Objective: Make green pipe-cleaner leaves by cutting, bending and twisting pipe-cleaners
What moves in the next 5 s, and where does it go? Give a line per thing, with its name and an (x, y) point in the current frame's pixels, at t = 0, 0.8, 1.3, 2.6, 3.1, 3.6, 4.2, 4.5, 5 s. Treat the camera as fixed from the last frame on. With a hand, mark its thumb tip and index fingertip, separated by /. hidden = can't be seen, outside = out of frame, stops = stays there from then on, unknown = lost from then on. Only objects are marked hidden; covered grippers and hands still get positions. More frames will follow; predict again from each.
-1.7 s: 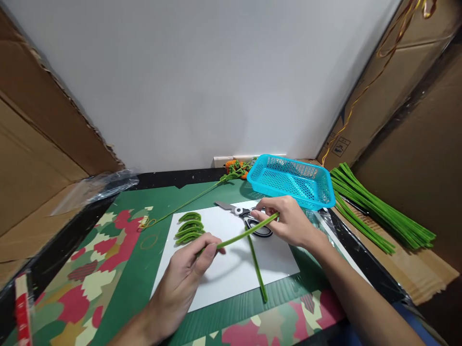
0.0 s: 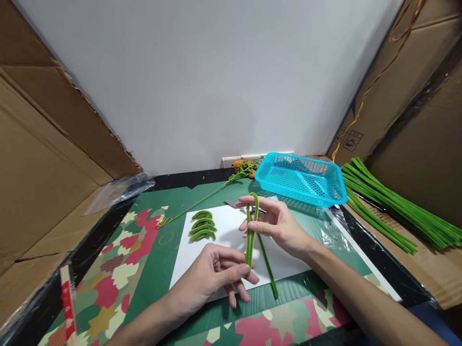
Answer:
green pipe cleaner: (250, 235) (249, 240) (239, 261) (245, 258) (248, 264) (249, 269) (250, 272) (251, 271) (249, 275)
left hand: (256, 267)/(252, 276) (257, 279)/(253, 278) (238, 325)/(237, 307) (237, 321)/(236, 294) (245, 329)/(245, 308) (246, 339)/(244, 320) (253, 341)/(247, 329) (254, 303)/(259, 301) (254, 284)/(249, 298)
right hand: (247, 229)/(239, 201) (243, 240)/(235, 208) (248, 229)/(229, 210) (254, 210)/(239, 211) (252, 215)/(241, 218) (253, 211)/(246, 222) (249, 214)/(244, 225) (251, 212)/(245, 221) (251, 214)/(248, 223)

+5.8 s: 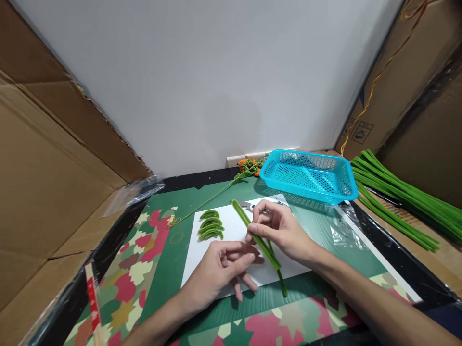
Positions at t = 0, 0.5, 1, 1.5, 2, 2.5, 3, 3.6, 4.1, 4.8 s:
green pipe cleaner: (256, 235) (240, 237) (244, 238) (238, 232) (238, 232) (238, 233) (235, 236) (243, 248) (239, 238) (233, 245)
left hand: (258, 253)/(260, 260) (209, 217)/(238, 219) (240, 234)/(246, 230) (238, 230)/(238, 238) (237, 229)/(233, 239) (238, 235)/(235, 240) (239, 232)/(235, 242) (247, 256)/(244, 256) (244, 239)/(241, 241) (233, 247)/(237, 247)
right hand: (249, 229)/(256, 222) (246, 239)/(237, 239) (243, 241)/(238, 236) (254, 232)/(244, 234) (251, 232)/(246, 234) (246, 234)/(246, 245) (255, 235)/(256, 248) (248, 259)/(254, 265) (245, 239)/(242, 238) (244, 245)/(241, 251)

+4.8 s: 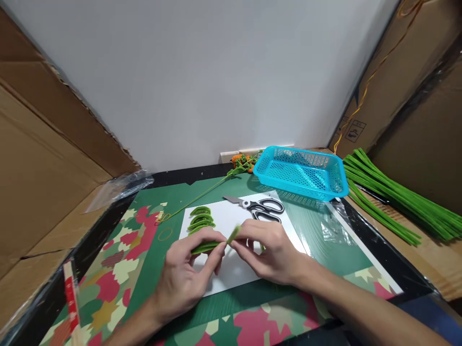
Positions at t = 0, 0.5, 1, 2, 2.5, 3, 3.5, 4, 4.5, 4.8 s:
green pipe cleaner: (222, 243) (226, 233) (219, 241) (237, 219) (232, 226) (225, 234) (224, 236) (227, 232) (233, 236) (235, 234)
left hand: (223, 246)/(226, 245) (227, 232)/(226, 236) (227, 243)/(228, 243) (220, 223)/(225, 230) (214, 222)/(215, 235) (227, 232)/(224, 239) (225, 231)/(222, 246) (230, 235)/(231, 249) (231, 239)/(238, 249) (238, 245)/(237, 260)
right hand: (234, 243)/(231, 250) (238, 234)/(232, 238) (238, 241)/(232, 249) (235, 220)/(240, 229) (229, 234)/(237, 240) (221, 252)/(230, 260) (225, 245)/(235, 242) (226, 232)/(233, 243) (228, 236)/(231, 238) (230, 230)/(235, 234)

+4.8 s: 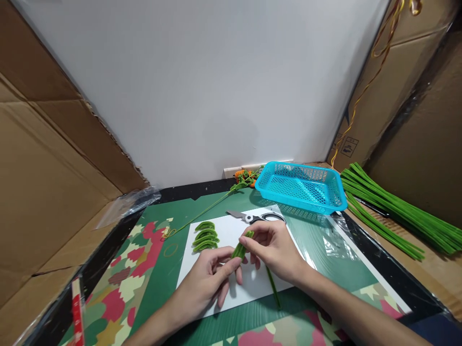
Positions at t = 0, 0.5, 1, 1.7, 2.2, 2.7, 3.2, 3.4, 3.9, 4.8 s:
green pipe cleaner: (240, 248) (234, 245) (230, 248) (231, 258) (231, 257) (231, 252) (232, 252) (233, 252) (232, 252) (225, 251)
left hand: (243, 259)/(243, 274) (240, 253)/(243, 265) (232, 245)/(233, 251) (234, 250)/(236, 257) (235, 250)/(238, 255) (235, 245)/(233, 252) (240, 251)/(237, 262) (243, 253)/(239, 262) (242, 252)/(238, 258) (241, 250)/(237, 252)
right hand: (236, 243)/(241, 248) (239, 244)/(238, 233) (239, 235)/(231, 234) (233, 250)/(228, 252) (233, 251)/(234, 251) (234, 253)/(234, 245) (241, 252)/(237, 252) (243, 253)/(243, 254) (238, 254)/(241, 250) (239, 251)/(229, 250)

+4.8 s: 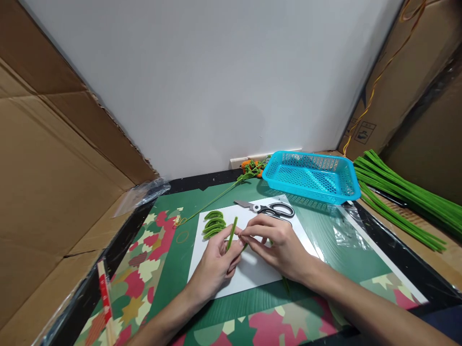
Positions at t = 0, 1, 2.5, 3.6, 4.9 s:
green pipe cleaner: (232, 238) (237, 242) (238, 249) (235, 247) (235, 239)
left hand: (248, 238)/(244, 240) (251, 248)/(250, 258) (244, 238)/(245, 250) (248, 250)/(245, 254) (246, 237)/(246, 241)
right hand: (246, 239)/(237, 238) (249, 241)/(246, 245) (247, 241)/(248, 246) (244, 246)/(239, 255) (249, 237)/(249, 246)

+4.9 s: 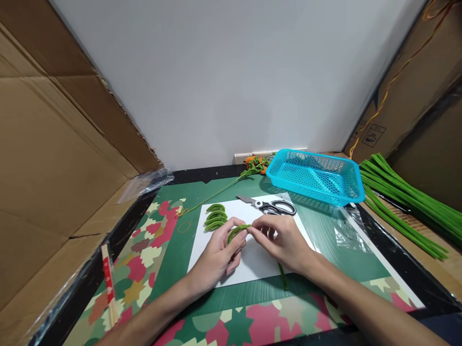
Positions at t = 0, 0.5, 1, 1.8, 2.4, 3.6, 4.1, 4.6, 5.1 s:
left hand: (248, 230)/(247, 233) (244, 229)/(243, 232) (245, 228)/(246, 232) (244, 227)/(245, 232) (248, 233)/(248, 239) (251, 233)/(249, 238) (249, 235)/(246, 244) stops
right hand: (250, 230)/(250, 238) (252, 230)/(250, 234) (249, 238)/(246, 244) (249, 238)/(249, 243) (251, 226)/(257, 243) (248, 239)/(252, 229) (247, 240)/(251, 236) (247, 239)/(254, 238) (244, 229)/(257, 250)

